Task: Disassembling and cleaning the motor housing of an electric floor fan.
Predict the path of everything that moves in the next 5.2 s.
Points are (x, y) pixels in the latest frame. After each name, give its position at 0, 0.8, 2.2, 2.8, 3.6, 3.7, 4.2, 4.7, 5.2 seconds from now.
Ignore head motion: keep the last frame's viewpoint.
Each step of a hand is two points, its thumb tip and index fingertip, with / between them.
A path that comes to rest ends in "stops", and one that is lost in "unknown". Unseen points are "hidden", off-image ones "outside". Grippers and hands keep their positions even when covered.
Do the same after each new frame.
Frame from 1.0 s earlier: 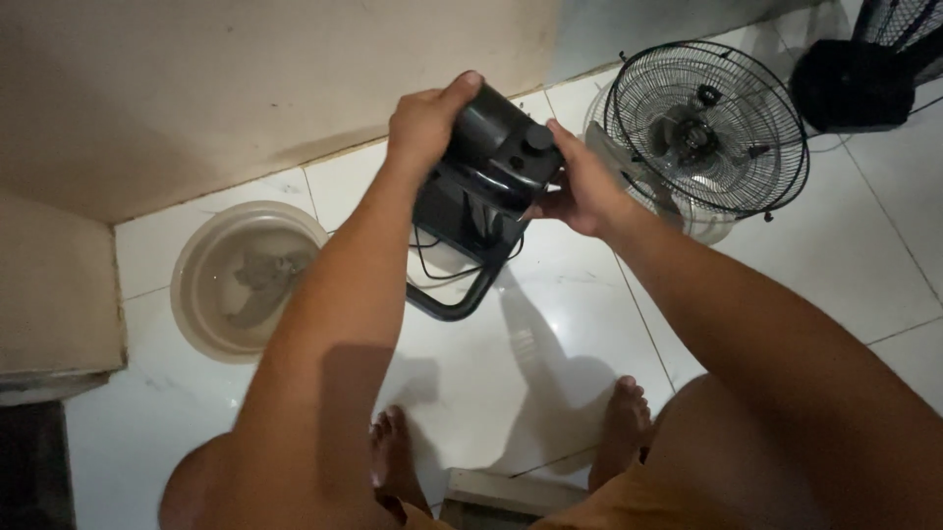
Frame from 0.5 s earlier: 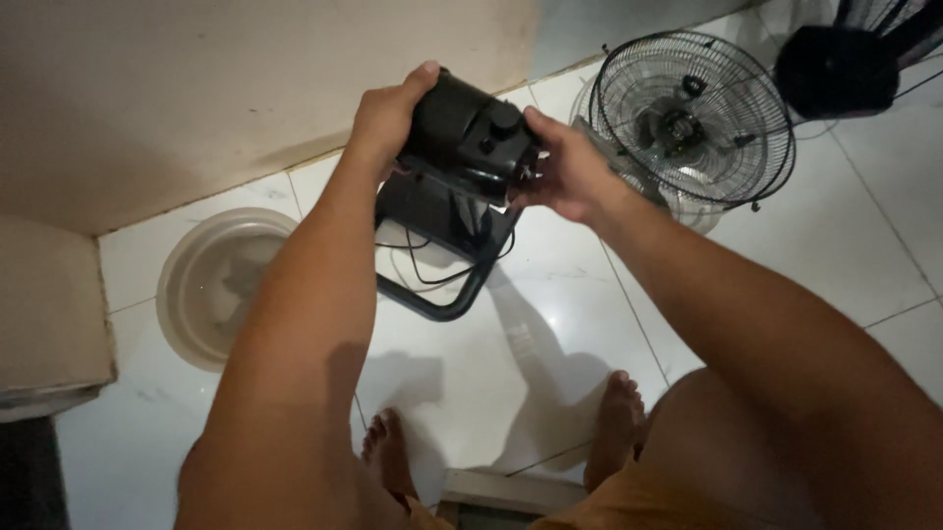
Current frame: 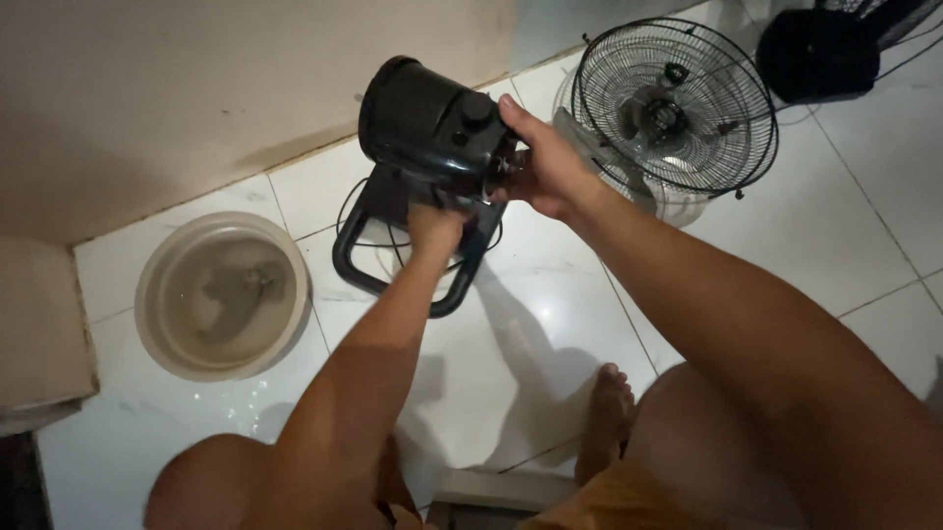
black fan motor housing with stand: (430, 174) (442, 211) (439, 219) (437, 218) (431, 216) (431, 217) stops
left hand: (467, 196)/(440, 178) (448, 184)/(429, 154) (444, 178)/(441, 156) (368, 143)/(415, 135) (356, 143)/(418, 143) (355, 140)/(423, 146) (356, 142)/(424, 152) (367, 142)/(423, 141) (366, 145)/(426, 146)
right hand: (509, 99)/(483, 116) (454, 96)/(458, 116) (443, 118)/(452, 60) (441, 106)/(447, 57) (428, 106)/(460, 59) (426, 105)/(462, 58) (426, 107)/(464, 60) (422, 131)/(473, 42) (427, 116)/(465, 37)

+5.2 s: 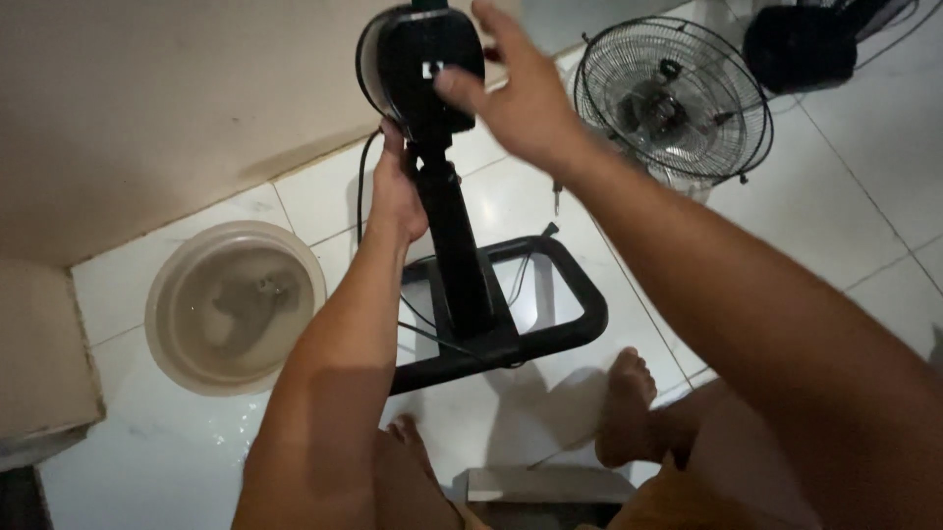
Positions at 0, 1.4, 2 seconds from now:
black fan motor housing with stand: (443, 203) (455, 144) (457, 124)
left hand: (380, 124)/(435, 127) (382, 35)/(427, 56) (403, 57)/(435, 66)
right hand: (446, 87)/(481, 8) (450, 72)/(448, 67) (477, 32)/(468, 28)

